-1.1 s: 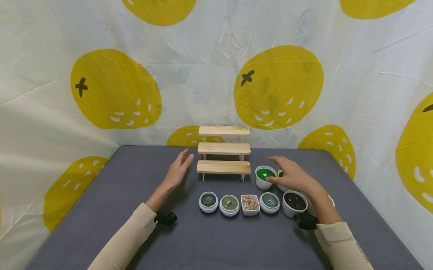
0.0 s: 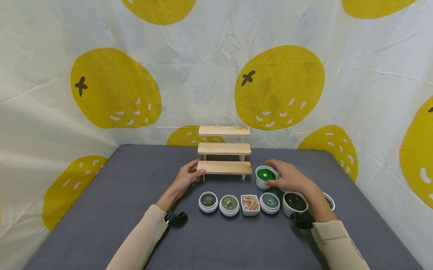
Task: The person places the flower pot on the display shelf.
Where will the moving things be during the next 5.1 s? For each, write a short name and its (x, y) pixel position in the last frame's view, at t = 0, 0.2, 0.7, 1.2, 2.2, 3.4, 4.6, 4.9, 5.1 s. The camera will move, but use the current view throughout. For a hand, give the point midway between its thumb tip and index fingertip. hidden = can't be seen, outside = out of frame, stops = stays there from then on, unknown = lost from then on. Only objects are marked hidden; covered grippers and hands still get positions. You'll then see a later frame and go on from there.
white flower pot with green filling: (266, 177) (266, 178) (268, 175) (268, 168) (255, 151) (243, 142) (232, 138) (229, 138) (228, 137)
right hand: (269, 173) (268, 174) (269, 172) (269, 165) (257, 146) (245, 138) (234, 134) (231, 133) (230, 133)

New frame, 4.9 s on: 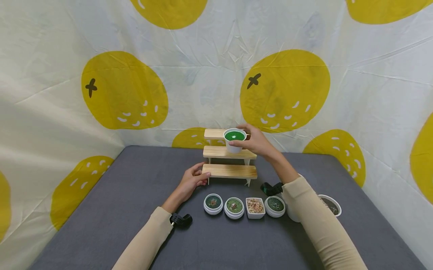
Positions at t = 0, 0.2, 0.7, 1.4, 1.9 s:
white flower pot with green filling: (235, 140) (234, 139) (231, 137) (227, 132) (225, 130)
right hand: (237, 135) (236, 135) (233, 132) (231, 127) (230, 127)

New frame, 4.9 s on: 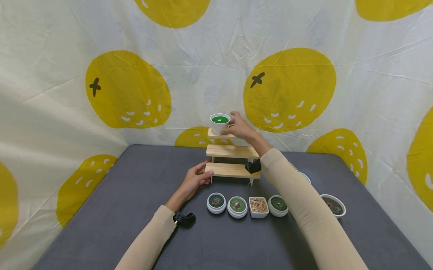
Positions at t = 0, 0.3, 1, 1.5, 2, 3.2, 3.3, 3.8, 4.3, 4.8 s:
white flower pot with green filling: (306, 178) (306, 178) (306, 178) (306, 178) (306, 178) (306, 178) (306, 178) (306, 178) (306, 178) (299, 184)
right hand: (230, 121) (237, 121) (267, 125) (286, 145) (294, 163) (300, 174) (300, 174) (300, 176) (300, 179) (300, 181)

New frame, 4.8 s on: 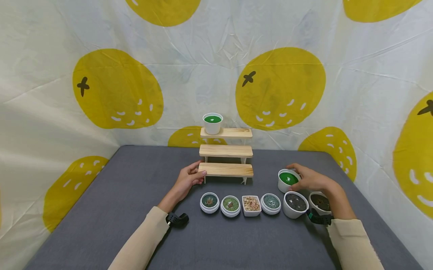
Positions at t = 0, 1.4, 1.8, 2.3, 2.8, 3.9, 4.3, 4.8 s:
white flower pot with green filling: (288, 180) (285, 167) (285, 166) (285, 163) (286, 160) (278, 150) (273, 143) (270, 136)
right hand: (292, 179) (289, 165) (289, 164) (289, 161) (290, 159) (281, 147) (277, 140) (273, 133)

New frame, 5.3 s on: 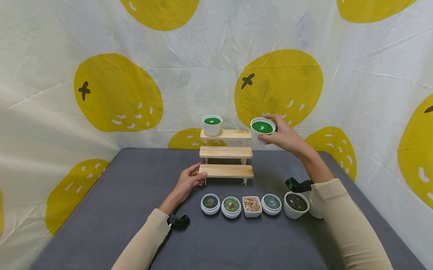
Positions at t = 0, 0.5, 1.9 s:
white flower pot with green filling: (262, 130) (257, 127) (242, 120)
right hand: (265, 127) (260, 123) (245, 116)

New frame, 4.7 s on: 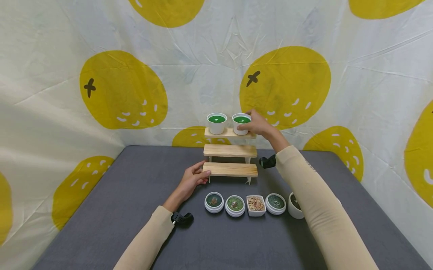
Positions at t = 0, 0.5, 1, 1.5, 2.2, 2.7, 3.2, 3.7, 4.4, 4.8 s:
right hand: (246, 122) (247, 122) (248, 124) (254, 122) (270, 131) (288, 141) (305, 155) (307, 170) (327, 187) (325, 197)

